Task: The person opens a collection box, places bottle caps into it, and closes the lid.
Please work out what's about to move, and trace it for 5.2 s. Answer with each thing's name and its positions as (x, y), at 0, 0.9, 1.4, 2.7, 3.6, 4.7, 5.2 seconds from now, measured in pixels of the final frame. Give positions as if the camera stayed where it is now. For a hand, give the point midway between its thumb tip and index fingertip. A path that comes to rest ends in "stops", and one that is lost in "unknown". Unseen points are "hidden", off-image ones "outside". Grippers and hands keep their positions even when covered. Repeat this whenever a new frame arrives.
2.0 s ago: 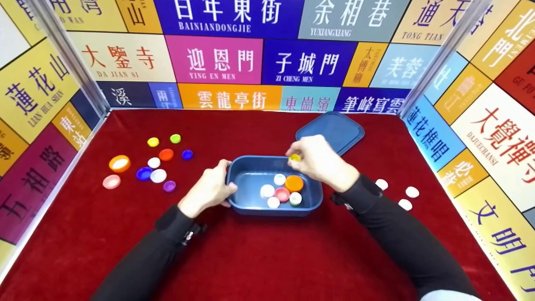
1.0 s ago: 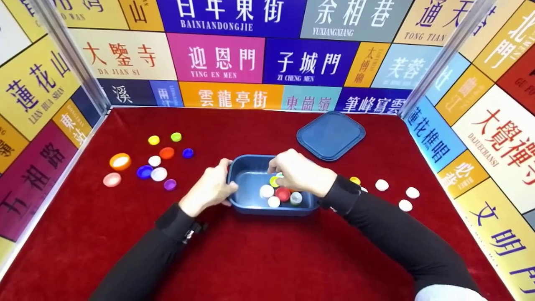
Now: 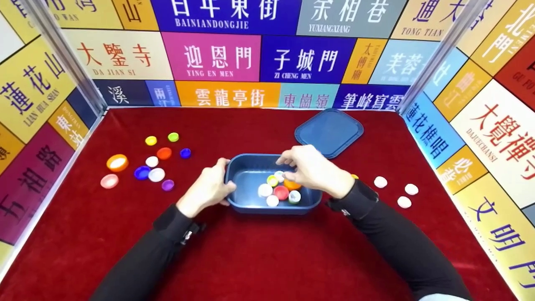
small yellow bottle cap: (354, 176) (354, 176) (354, 176) hidden (314, 151) (259, 175) (250, 175)
right hand: (286, 166) (337, 152) (351, 162) (351, 168) (314, 148) (261, 175) (260, 174)

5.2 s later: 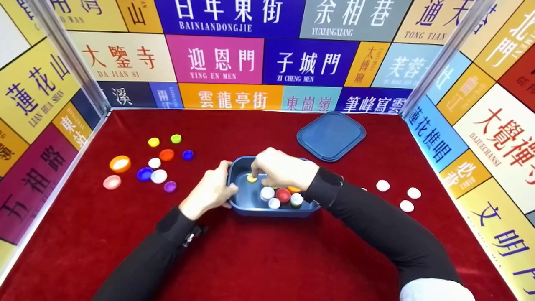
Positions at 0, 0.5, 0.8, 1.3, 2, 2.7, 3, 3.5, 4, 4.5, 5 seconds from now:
white bottle cap: (383, 186) (383, 186) (383, 186) (383, 186) (383, 186) (383, 186) (382, 185) (382, 185) (380, 183) (377, 179) (368, 170)
right hand: (263, 177) (264, 176) (267, 172) (281, 167) (325, 154) (370, 163) (374, 172) (377, 179) (380, 178) (375, 172) (368, 164)

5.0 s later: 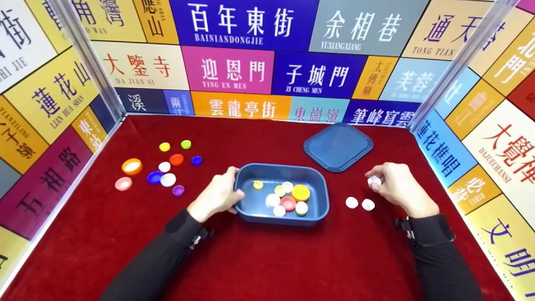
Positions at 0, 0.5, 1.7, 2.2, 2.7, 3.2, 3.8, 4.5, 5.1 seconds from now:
white bottle cap: (374, 181) (343, 170) (262, 197) stops
right hand: (374, 176) (344, 165) (265, 193) (264, 192) (270, 186) (284, 184) (304, 174) (344, 174) (350, 186)

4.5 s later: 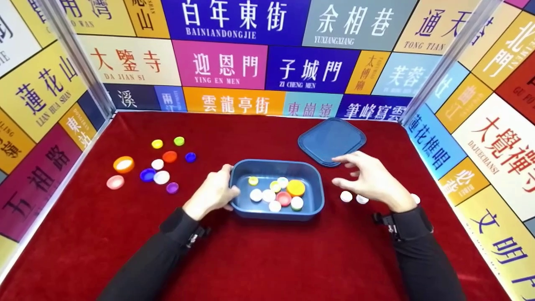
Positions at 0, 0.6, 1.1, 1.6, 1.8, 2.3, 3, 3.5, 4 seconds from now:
white bottle cap: (346, 196) (346, 196) (346, 196) (345, 194) (345, 194) (343, 186) (327, 177) (305, 185) (301, 194)
right hand: (338, 168) (345, 180) (344, 189) (346, 191) (345, 190) (342, 183) (327, 173) (305, 184) (300, 193)

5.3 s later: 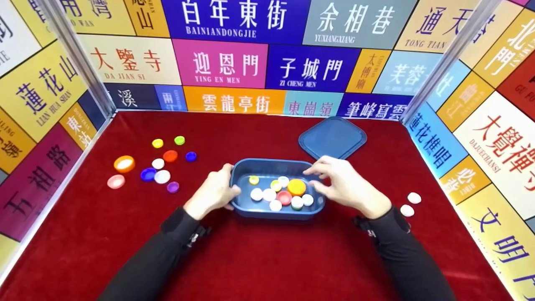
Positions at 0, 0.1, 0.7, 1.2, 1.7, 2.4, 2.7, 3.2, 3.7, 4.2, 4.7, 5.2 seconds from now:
white bottle cap: (414, 197) (414, 197) hidden hidden hidden (416, 201) (409, 196) (398, 186) (387, 177) (351, 171) (303, 180) (285, 196)
right hand: (313, 176) (318, 171) (367, 160) (400, 169) (412, 177) (415, 188) (418, 194) (408, 186) (388, 170) (351, 165) (302, 179) (287, 190)

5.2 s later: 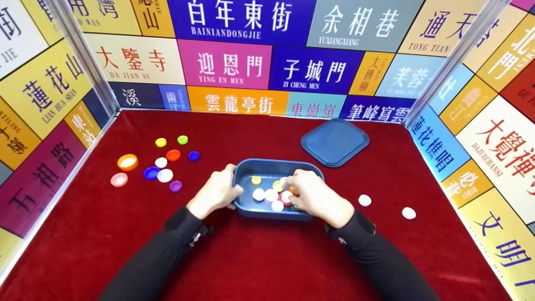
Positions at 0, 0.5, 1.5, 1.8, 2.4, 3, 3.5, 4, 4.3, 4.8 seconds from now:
white bottle cap: (409, 213) (409, 213) (409, 213) hidden hidden hidden (401, 208) (395, 200) (386, 193) (355, 180)
right hand: (290, 190) (292, 187) (332, 165) (358, 168) (402, 191) (404, 201) (403, 202) (395, 194) (386, 187) (355, 174)

